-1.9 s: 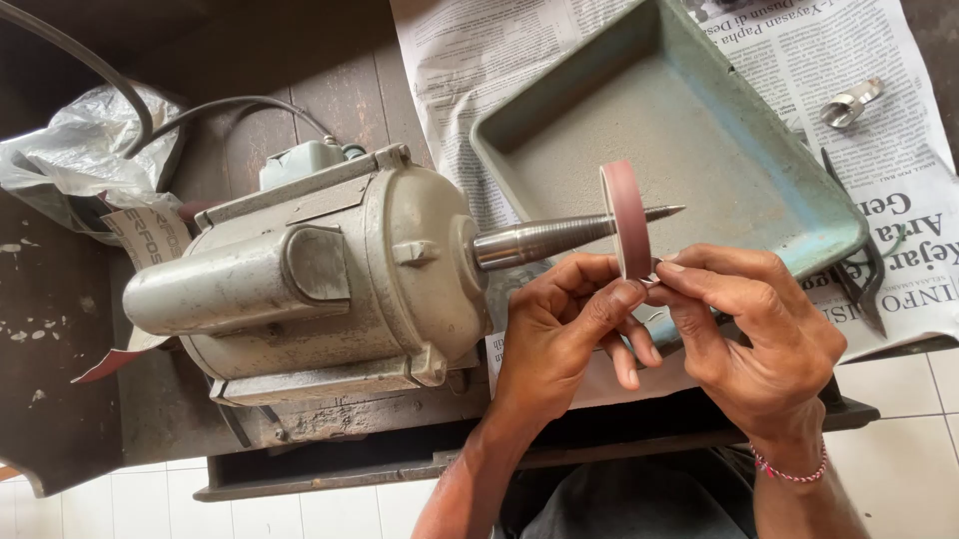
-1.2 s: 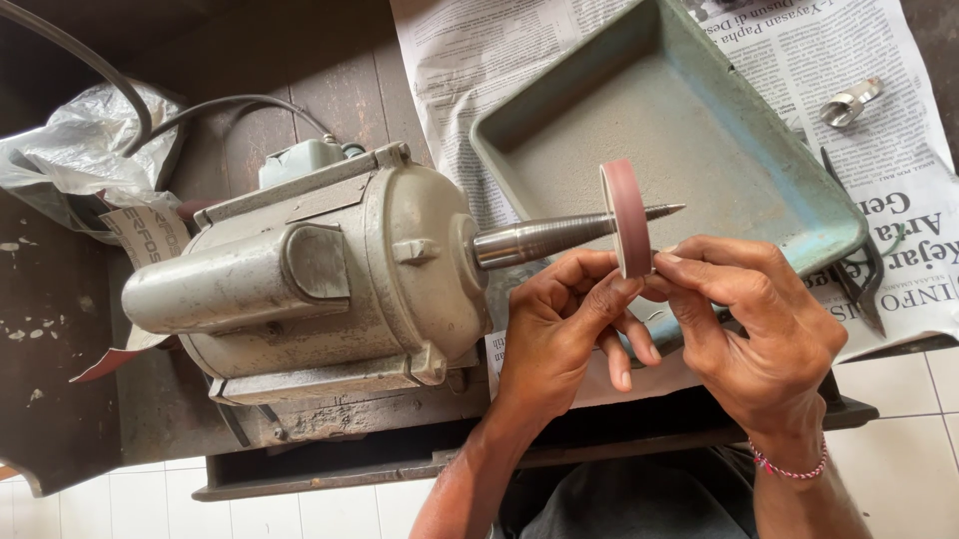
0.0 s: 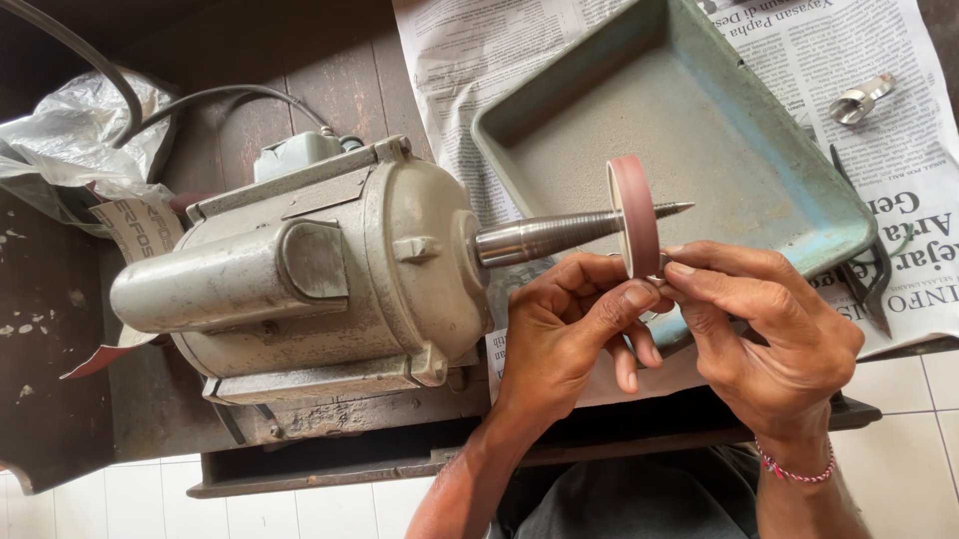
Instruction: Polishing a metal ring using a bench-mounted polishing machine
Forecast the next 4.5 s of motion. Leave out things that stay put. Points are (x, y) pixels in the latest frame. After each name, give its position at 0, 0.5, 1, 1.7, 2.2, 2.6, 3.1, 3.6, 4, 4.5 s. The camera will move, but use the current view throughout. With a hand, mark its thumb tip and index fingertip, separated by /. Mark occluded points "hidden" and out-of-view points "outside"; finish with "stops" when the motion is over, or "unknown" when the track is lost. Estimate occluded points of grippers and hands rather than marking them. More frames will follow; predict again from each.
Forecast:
left hand: (645, 288)/(651, 278) (643, 284)/(651, 271) (643, 281)/(651, 271) (656, 324)/(646, 288) (654, 295)/(654, 276) (649, 288)/(654, 275) (645, 283)/(652, 268) (645, 280)/(648, 263) (657, 319)/(630, 285) (651, 311)/(644, 287)
right hand: (678, 272)/(680, 278) (677, 267)/(678, 273) (676, 260)/(671, 264) (685, 306)/(679, 297) (678, 275)/(677, 272) (672, 269)/(676, 272) (669, 262)/(669, 268) (670, 256)/(663, 260) (683, 296)/(674, 291) (685, 298)/(676, 292)

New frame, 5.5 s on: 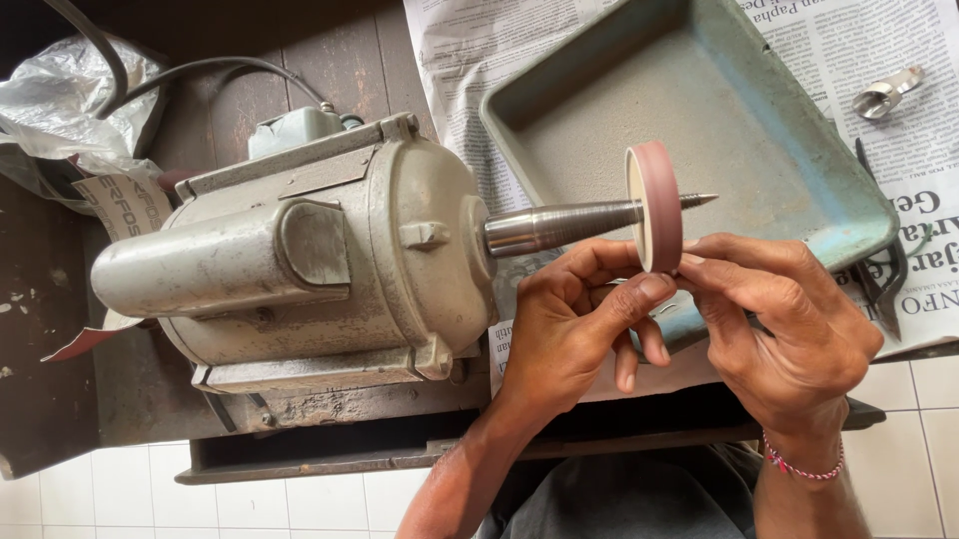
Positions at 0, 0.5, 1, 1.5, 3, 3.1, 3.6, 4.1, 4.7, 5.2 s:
left hand: (664, 282)/(665, 266) (660, 274)/(665, 258) (670, 306)/(646, 273) (666, 295)/(660, 276) (666, 291)/(661, 273) (666, 309)/(657, 284) (668, 313)/(649, 283) (665, 288)/(660, 266) (663, 275)/(669, 259) (659, 282)/(658, 267)
right hand: (693, 257)/(694, 264) (688, 251)/(685, 255) (687, 282)/(683, 283) (696, 278)/(690, 279) (691, 275)/(693, 275) (697, 293)/(700, 286) (701, 298)/(700, 291) (698, 263)/(694, 260) (691, 259)/(694, 252) (692, 263)/(698, 265)

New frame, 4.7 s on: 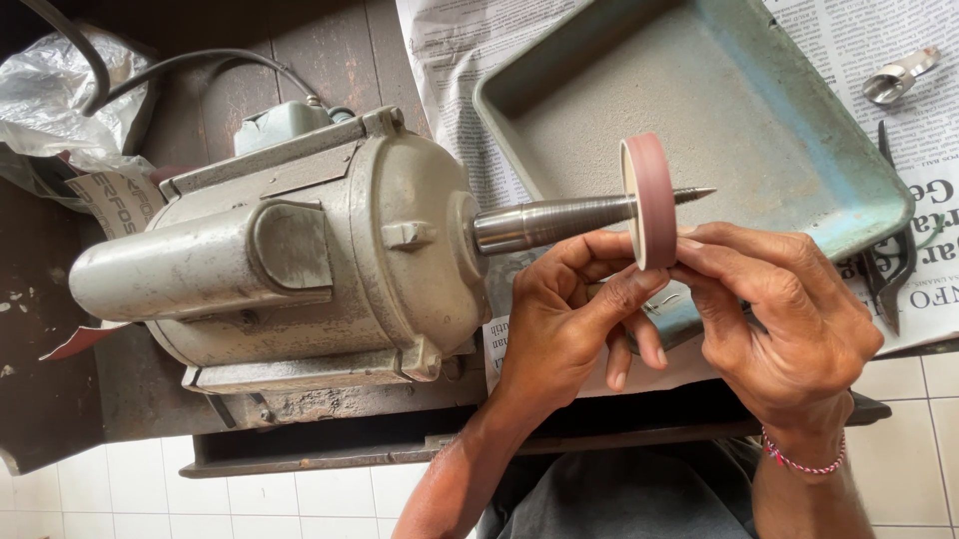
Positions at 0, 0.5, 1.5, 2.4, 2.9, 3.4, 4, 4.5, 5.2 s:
small silver ring: (673, 266) (673, 266) (681, 297) (674, 258) (674, 252) (678, 273) (682, 297) (678, 285) (668, 270)
left hand: (659, 273)/(666, 255) (656, 280)/(655, 263) (670, 321)/(677, 285) (652, 275)/(668, 263) (648, 264)/(674, 251) (640, 267)/(664, 260) (660, 312)/(678, 281) (656, 301)/(673, 277) (644, 271)/(675, 260)
right hand: (689, 256)/(691, 249) (689, 260)/(696, 263) (711, 317)/(714, 306) (678, 261)/(692, 256) (671, 255)/(688, 253) (665, 258)/(687, 258) (700, 311)/(708, 308) (696, 305)/(697, 283) (681, 261)/(687, 260)

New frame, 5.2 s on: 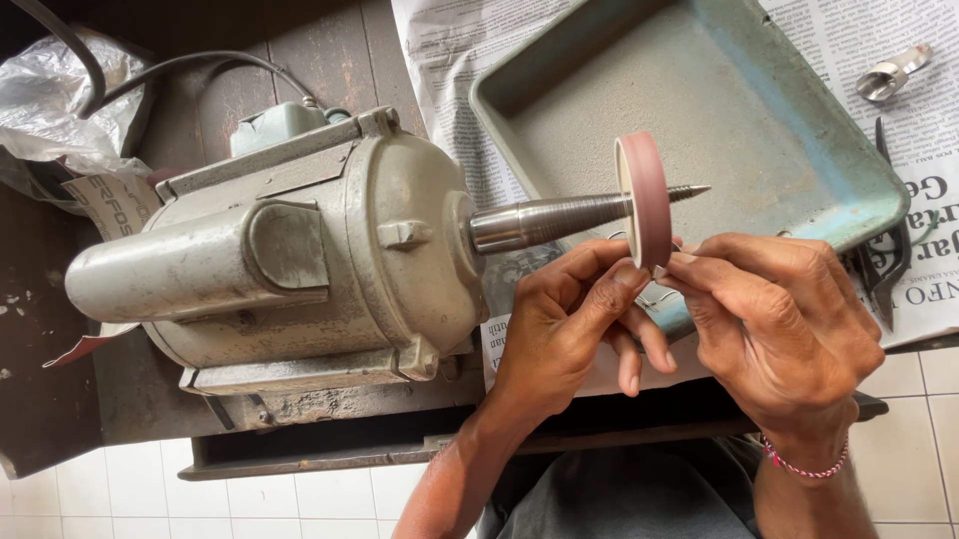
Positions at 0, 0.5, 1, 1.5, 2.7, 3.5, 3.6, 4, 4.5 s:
small silver ring: (664, 268) (671, 253) (677, 274) (683, 295) (666, 265) (671, 293) (671, 296) (679, 299) (677, 290)
left hand: (640, 270)/(671, 259) (633, 255)/(669, 254) (631, 258)/(662, 260) (671, 321)/(689, 272) (650, 281)/(673, 266) (683, 321)/(672, 279) (682, 324)/(669, 276) (677, 329)/(673, 280) (654, 304)/(666, 277)
right hand: (677, 259)/(683, 258) (671, 249)/(681, 255) (673, 247)/(682, 253) (721, 308)/(699, 306) (690, 263)/(672, 258) (705, 292)/(702, 279) (707, 294)/(701, 280) (707, 301)/(710, 282) (716, 298)/(717, 287)

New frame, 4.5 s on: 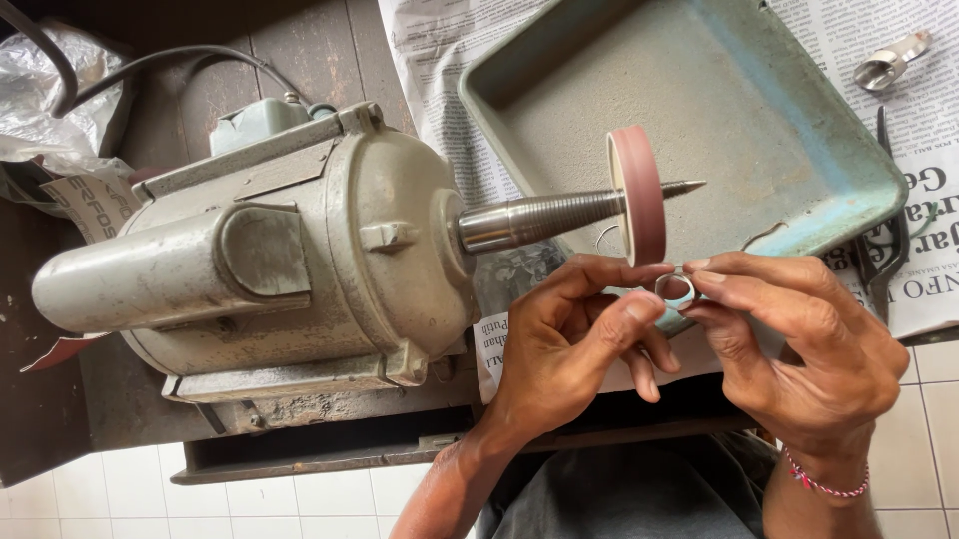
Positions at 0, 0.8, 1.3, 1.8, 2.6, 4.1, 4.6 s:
small silver ring: (674, 289) (671, 285) (675, 284) (664, 274) (665, 264) (663, 267) (666, 259)
left hand: (650, 304)/(663, 276) (661, 313)/(665, 269) (663, 321)/(658, 278) (656, 302)/(652, 274) (643, 273)/(649, 248) (644, 277)/(658, 263) (644, 268)/(661, 254)
right hand: (714, 297)/(715, 286) (718, 292)/(710, 285) (704, 301)/(691, 295) (703, 289)/(685, 275) (676, 245)/(686, 258) (674, 262)/(686, 268) (663, 250)/(685, 258)

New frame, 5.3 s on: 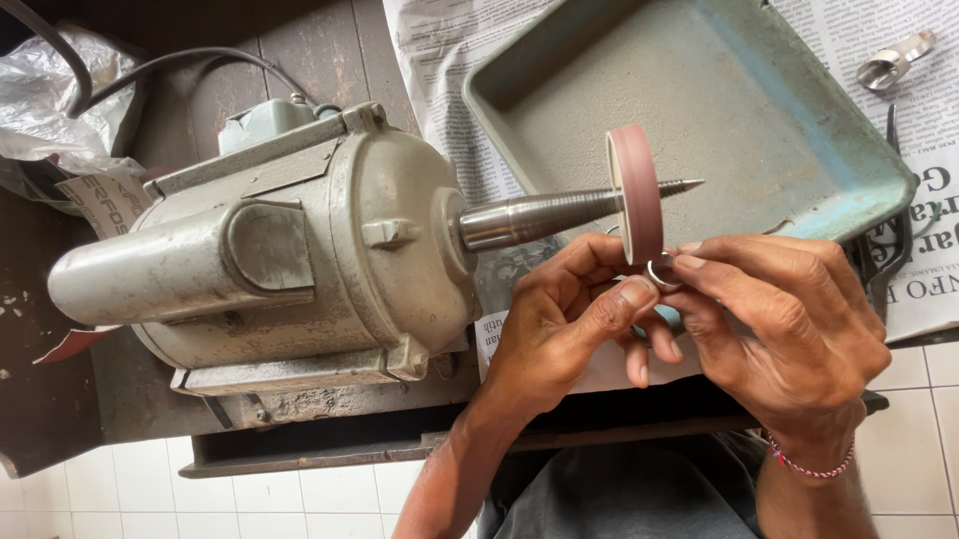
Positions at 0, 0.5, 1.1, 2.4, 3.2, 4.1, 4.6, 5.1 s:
small silver ring: (664, 271) (664, 264) (663, 255) (667, 275) (666, 249) (667, 264) stops
left hand: (649, 286)/(665, 271) (646, 278)/(666, 257) (641, 272)/(657, 259) (653, 297)/(659, 277) (642, 268)/(654, 259) (656, 289)/(650, 265) stops
right hand: (681, 286)/(689, 265) (682, 266)/(679, 263) (675, 254)/(681, 257) (700, 299)/(693, 280) (678, 246)/(677, 254) (692, 272)/(680, 270) (698, 270)/(681, 272) (698, 264)/(684, 266)

